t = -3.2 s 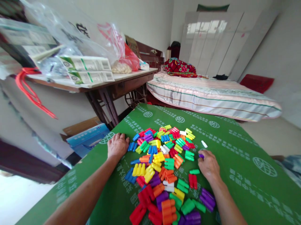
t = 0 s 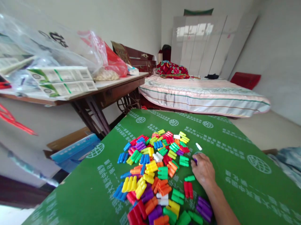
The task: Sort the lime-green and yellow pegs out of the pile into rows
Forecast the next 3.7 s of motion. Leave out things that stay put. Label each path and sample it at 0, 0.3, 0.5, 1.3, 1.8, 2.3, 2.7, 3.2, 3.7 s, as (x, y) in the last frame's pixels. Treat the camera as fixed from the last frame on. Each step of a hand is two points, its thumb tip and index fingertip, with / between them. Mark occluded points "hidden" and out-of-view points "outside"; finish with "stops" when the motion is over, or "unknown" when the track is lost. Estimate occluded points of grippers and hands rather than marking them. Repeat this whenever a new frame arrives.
right hand: (195, 160)/(193, 158) (195, 160)/(193, 158) (195, 161)/(193, 158) (194, 161)/(193, 158) (195, 160)/(193, 158) (191, 163)/(188, 159) (187, 136)/(186, 133) (183, 138)/(183, 138) (182, 136)/(183, 135)

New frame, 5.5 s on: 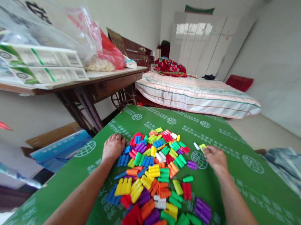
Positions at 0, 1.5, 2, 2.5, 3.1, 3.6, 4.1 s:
lime-green double peg: (203, 148) (201, 154) stops
lime-green joined pegs: hidden hidden hidden hidden (151, 141) (157, 139) (199, 150)
right hand: (203, 147)/(203, 147) (201, 152)/(203, 152) (203, 150)/(206, 148) (194, 152)/(195, 151) (150, 144)/(149, 141) (158, 138)/(160, 135) (198, 141)/(199, 142)

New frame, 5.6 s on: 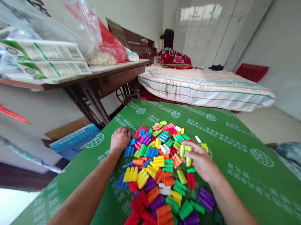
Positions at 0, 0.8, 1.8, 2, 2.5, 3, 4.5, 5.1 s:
lime-green joined pegs: (186, 153) (187, 151) (218, 147) (217, 147) (218, 147) (219, 143) (226, 131) (225, 128)
right hand: (184, 152)/(182, 145) (186, 144)/(184, 144) (215, 147)/(219, 143) (216, 147)/(220, 142) (214, 149)/(217, 143) (216, 144)/(218, 140) (231, 136)/(222, 129) (230, 132)/(222, 126)

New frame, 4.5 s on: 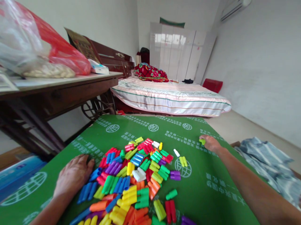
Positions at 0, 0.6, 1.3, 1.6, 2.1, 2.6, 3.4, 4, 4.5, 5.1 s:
lime-green double peg: (156, 157) (156, 157) (156, 157) (156, 157) (150, 171) (151, 170) (199, 152) (206, 142) stops
right hand: (208, 145)/(200, 139) (206, 141)/(200, 136) (201, 141)/(197, 134) (168, 162)/(168, 163) (155, 173)/(159, 173) (153, 175)/(153, 171) (203, 154)/(199, 152) (210, 144)/(206, 140) (210, 143)/(206, 139) (211, 143)/(209, 141)

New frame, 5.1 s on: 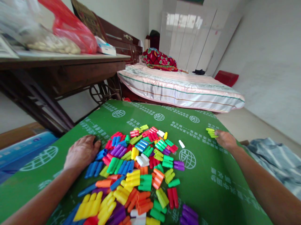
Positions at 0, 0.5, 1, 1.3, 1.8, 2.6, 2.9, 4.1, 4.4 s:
lime-green double peg: (159, 155) (159, 155) (159, 155) (159, 155) (158, 157) (220, 144) (218, 142) (215, 143) (215, 143)
right hand: (217, 138)/(216, 135) (216, 141)/(215, 139) (191, 164)/(193, 168) (173, 166)/(174, 168) (158, 162)/(160, 161) (224, 147)/(220, 143) (223, 144)/(218, 139) (213, 145)/(209, 140) (181, 142)/(178, 142)

